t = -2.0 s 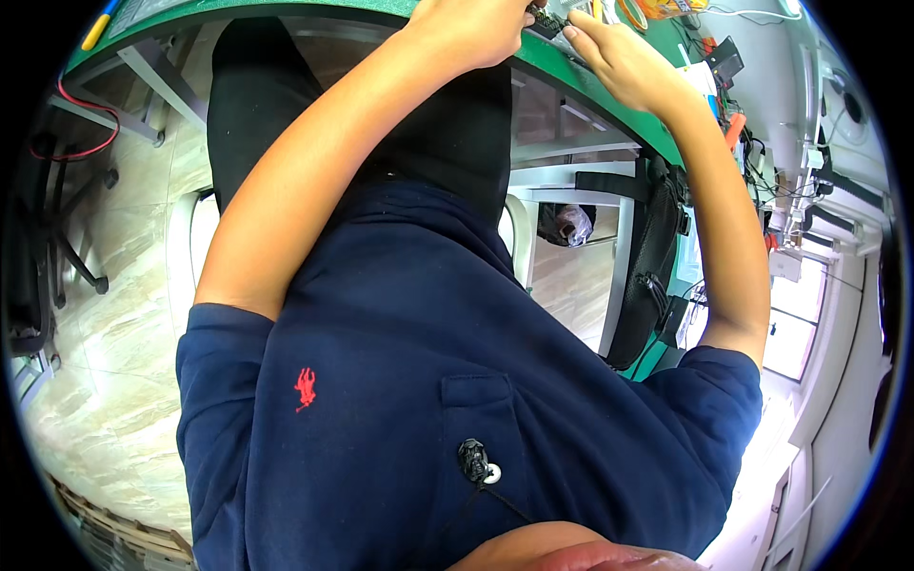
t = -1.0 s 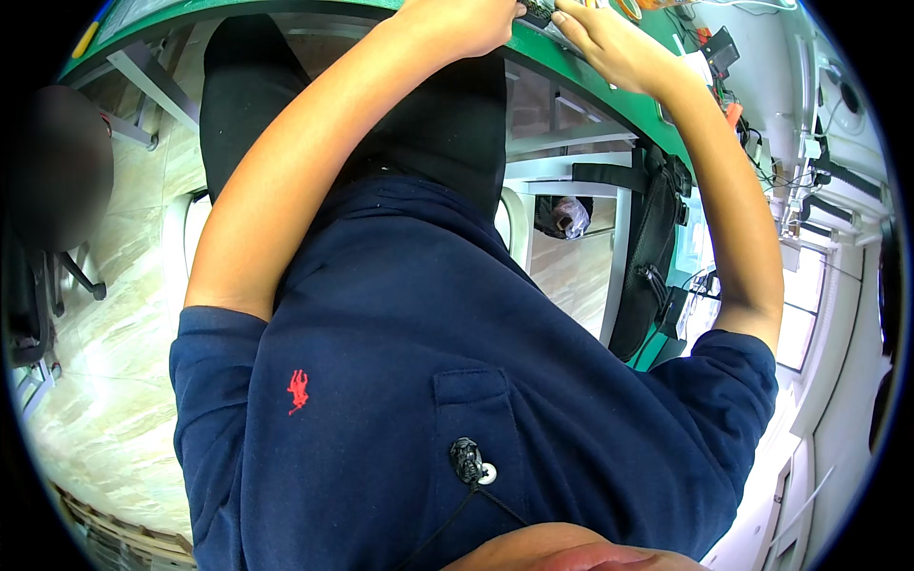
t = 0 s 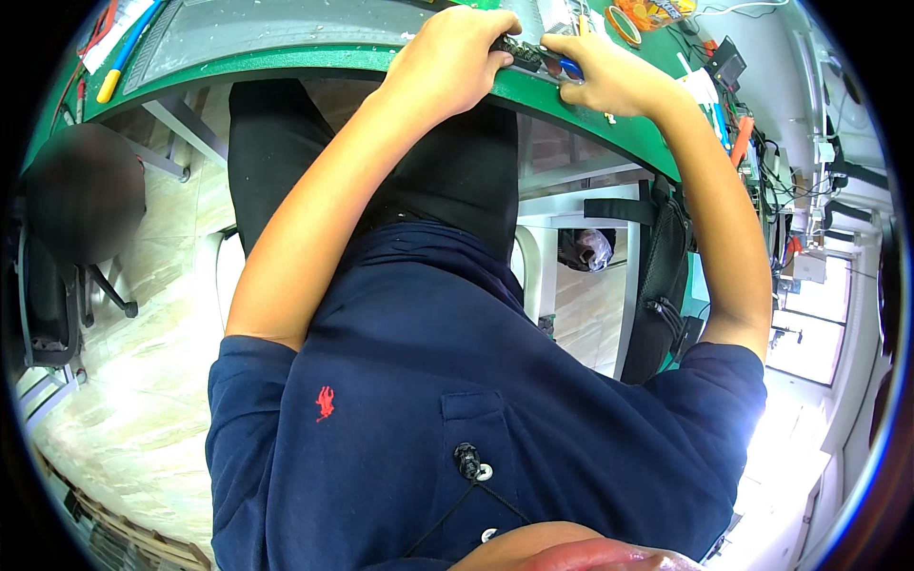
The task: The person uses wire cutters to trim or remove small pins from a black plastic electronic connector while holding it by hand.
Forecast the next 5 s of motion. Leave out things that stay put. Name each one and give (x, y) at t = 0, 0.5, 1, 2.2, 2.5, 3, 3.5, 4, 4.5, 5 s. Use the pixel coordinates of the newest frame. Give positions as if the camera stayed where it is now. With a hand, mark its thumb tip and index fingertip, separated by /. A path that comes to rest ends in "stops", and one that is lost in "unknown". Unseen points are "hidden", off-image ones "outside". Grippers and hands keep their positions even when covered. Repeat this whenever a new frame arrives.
black plastic electronic connector: (518, 53) (523, 52) (524, 54) (523, 48) (527, 53) (526, 27) (520, 24) (487, 55) (339, 35) (237, 65)
blue-handled wire cutters: (561, 63) (559, 55) (559, 54) (554, 44) (586, 32) (598, 45) (593, 26) (558, 2) outside (386, 3)
left hand: (504, 54)/(506, 32) (508, 53)/(507, 33) (506, 53)/(494, 42) (506, 47)/(493, 38) (511, 51)/(498, 41) (517, 29)/(506, 23) (523, 43)/(518, 21) (439, 37)/(493, 28) (297, 70)/outside (224, 138)/(197, 37)
right hand: (569, 83)/(555, 53) (570, 71)/(548, 44) (574, 63)/(554, 44) (574, 54)/(571, 52) (585, 39)/(572, 16) (552, 29)/(552, 21) (548, 18)/(545, 6) outside outside (234, 120)/outside

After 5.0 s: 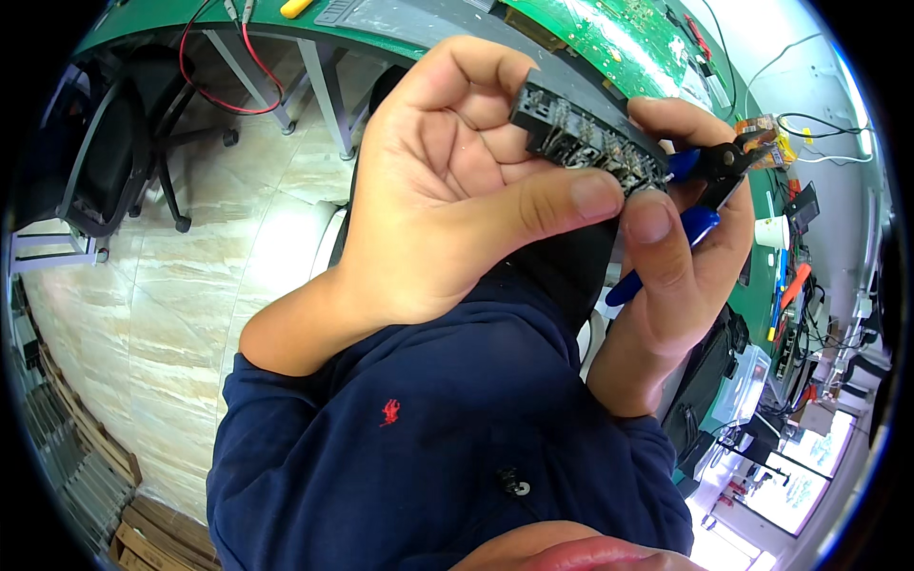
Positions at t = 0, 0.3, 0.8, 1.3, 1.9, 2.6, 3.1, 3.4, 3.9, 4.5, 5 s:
black plastic electronic connector: (590, 133) (599, 140) (592, 134) (581, 122) (578, 116) (592, 118) (592, 119) (592, 122) (598, 134) (594, 129) (592, 140)
blue-handled wire cutters: (707, 186) (724, 196) (717, 190) (711, 176) (722, 189) (733, 205) (734, 207) (731, 208) (735, 218) (734, 213) (731, 208)
left hand: (594, 201)/(548, 66) (588, 205)/(558, 68) (578, 223)/(552, 86) (573, 183)/(536, 51) (494, 166)/(484, 30) (550, 159)/(531, 23) (560, 167)/(534, 25) (561, 170)/(533, 23) (565, 191)/(520, 28) (584, 280)/(541, 17) (527, 277)/(497, 69)
right hand: (630, 208)/(636, 104) (644, 206)/(662, 101) (615, 198)/(645, 91) (595, 184)/(636, 89) (594, 238)/(681, 93) (591, 248)/(715, 86) (585, 261)/(724, 91) (586, 231)/(710, 88) (581, 293)/(731, 107) (622, 238)/(715, 92) (645, 221)/(691, 90)

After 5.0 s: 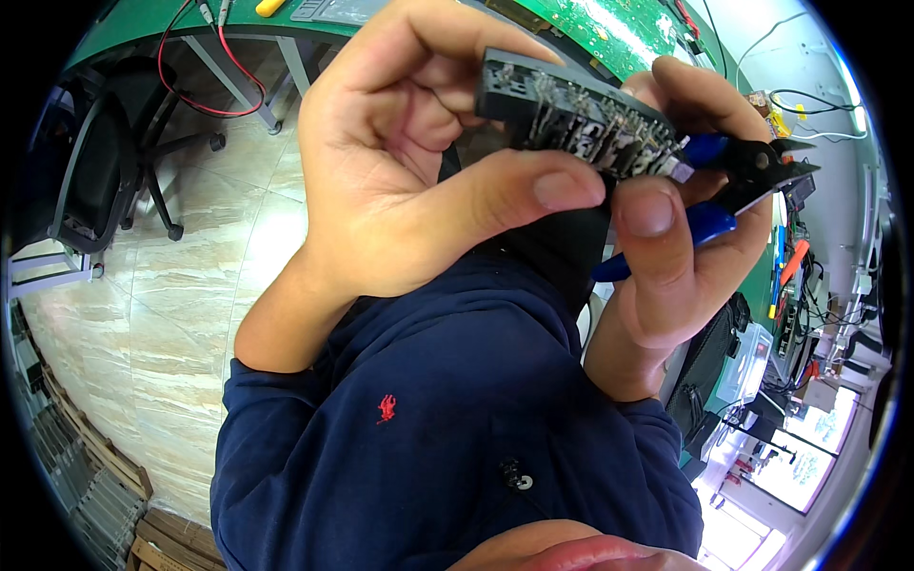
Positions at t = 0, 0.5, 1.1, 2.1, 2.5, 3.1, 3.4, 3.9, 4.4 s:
black plastic electronic connector: (578, 114) (579, 134) (580, 144) (576, 126) (572, 118) (575, 125) (586, 129) (591, 139) (585, 120)
blue-handled wire cutters: (731, 183) (720, 182) (715, 181) (712, 179) (714, 181) (712, 190) (721, 190) (725, 207) (725, 208)
left hand: (513, 265)/(474, 48) (571, 285)/(507, 78) (578, 301)/(503, 99) (612, 210)/(517, 46) (544, 188)/(492, 36) (567, 207)/(565, 32) (530, 178)/(518, 50) (522, 166)/(532, 46) (538, 185)/(531, 21)
right hand: (641, 198)/(682, 62) (648, 221)/(658, 41) (663, 228)/(660, 70) (672, 232)/(653, 55) (636, 195)/(655, 54) (634, 233)/(709, 61) (626, 179)/(691, 70) (632, 208)/(711, 72) (605, 218)/(668, 74)

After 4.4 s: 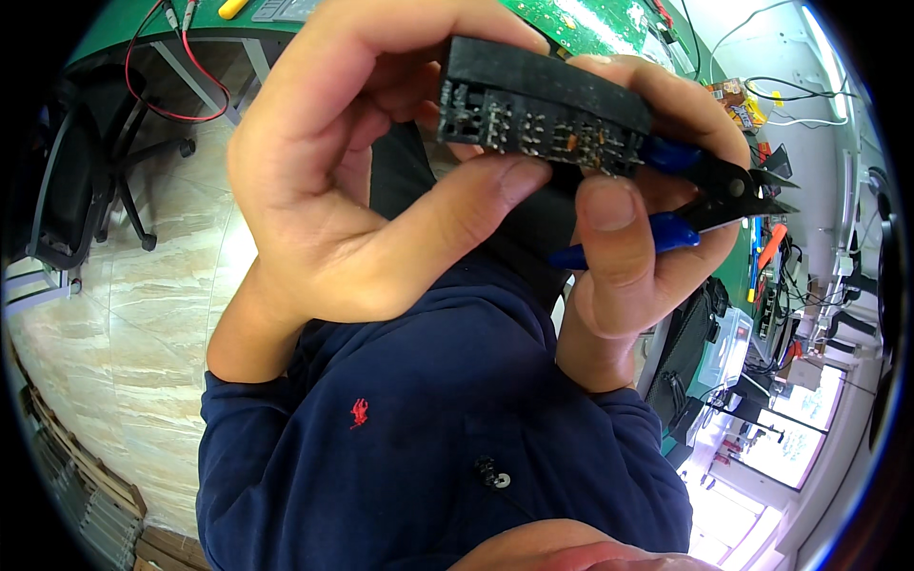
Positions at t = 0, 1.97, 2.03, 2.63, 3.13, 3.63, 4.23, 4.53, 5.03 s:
black plastic electronic connector: (543, 104) (524, 129) (524, 130) (519, 157) (509, 128) (513, 148) (507, 131) (507, 138) (498, 104)
blue-handled wire cutters: (700, 193) (628, 176) (628, 177) (624, 193) (618, 185) (610, 194) (605, 189) (600, 191) (602, 184)
left hand: (493, 176)/(481, 2) (463, 149)/(510, 57) (463, 150)/(514, 62) (452, 157)/(517, 81) (451, 147)/(510, 85) (417, 155)/(501, 105) (468, 152)/(512, 75) (461, 155)/(509, 90) (480, 161)/(507, 62)
right hand: (568, 207)/(635, 54) (587, 172)/(607, 110) (588, 173)/(609, 113) (591, 189)/(609, 128) (588, 185)/(604, 133) (584, 198)/(597, 148) (564, 191)/(585, 139) (557, 198)/(579, 142) (543, 197)/(574, 121)

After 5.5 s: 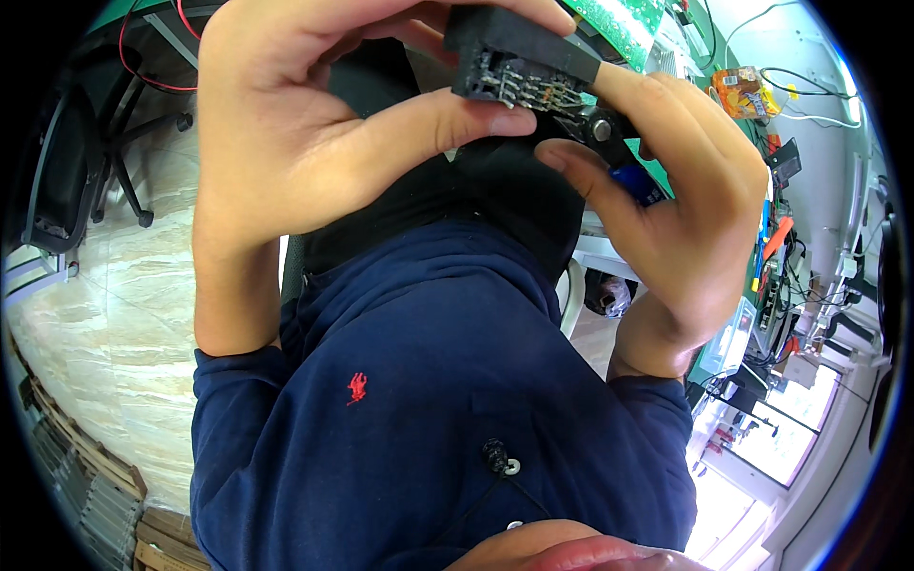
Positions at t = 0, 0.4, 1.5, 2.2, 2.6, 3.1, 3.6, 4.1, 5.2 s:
black plastic electronic connector: (521, 61) (520, 59) (537, 51) (535, 48) (538, 51) (533, 51) (533, 50) (539, 53) (535, 64)
blue-handled wire cutters: (617, 147) (620, 144) (633, 139) (660, 138) (644, 141) (639, 139) (647, 135) (637, 138) (635, 143)
left hand: (497, 107)/(534, 9) (500, 118)/(529, 15) (505, 119)/(509, 11) (502, 104)/outside (500, 113)/outside (492, 108)/outside (502, 110)/outside (510, 108)/outside (495, 97)/(543, 10)
right hand: (569, 155)/(598, 83) (565, 156)/(596, 79) (566, 163)/(594, 77) (595, 174)/(625, 69) (588, 178)/(622, 75) (588, 173)/(620, 77) (585, 170)/(610, 61) (585, 161)/(614, 74) (595, 148)/(616, 75)

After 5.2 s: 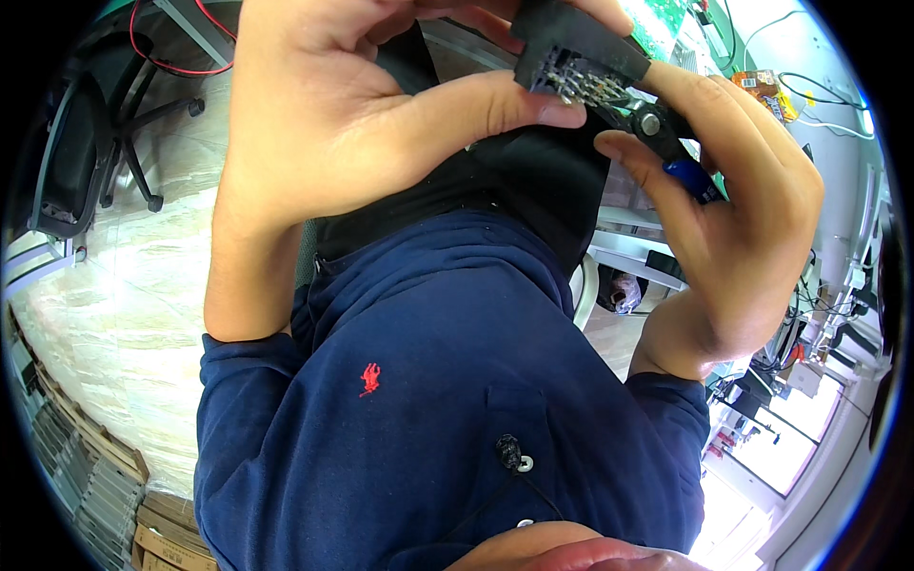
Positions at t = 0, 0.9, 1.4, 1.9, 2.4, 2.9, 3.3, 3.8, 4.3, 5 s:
left hand: (534, 85)/(587, 0) (535, 84)/(584, 0) (540, 97)/(595, 7) (521, 91)/(575, 12) (518, 82)/(578, 10) (539, 107)/outside (532, 96)/outside (544, 96)/outside (540, 101)/outside (523, 109)/outside
right hand: (625, 144)/(652, 72) (630, 144)/(655, 75) (638, 142)/(655, 72) (638, 138)/(656, 72) (629, 150)/(644, 79) (617, 164)/(647, 77) (604, 157)/(642, 87) (605, 141)/(640, 82) (624, 153)/(652, 84) (623, 152)/(651, 84)

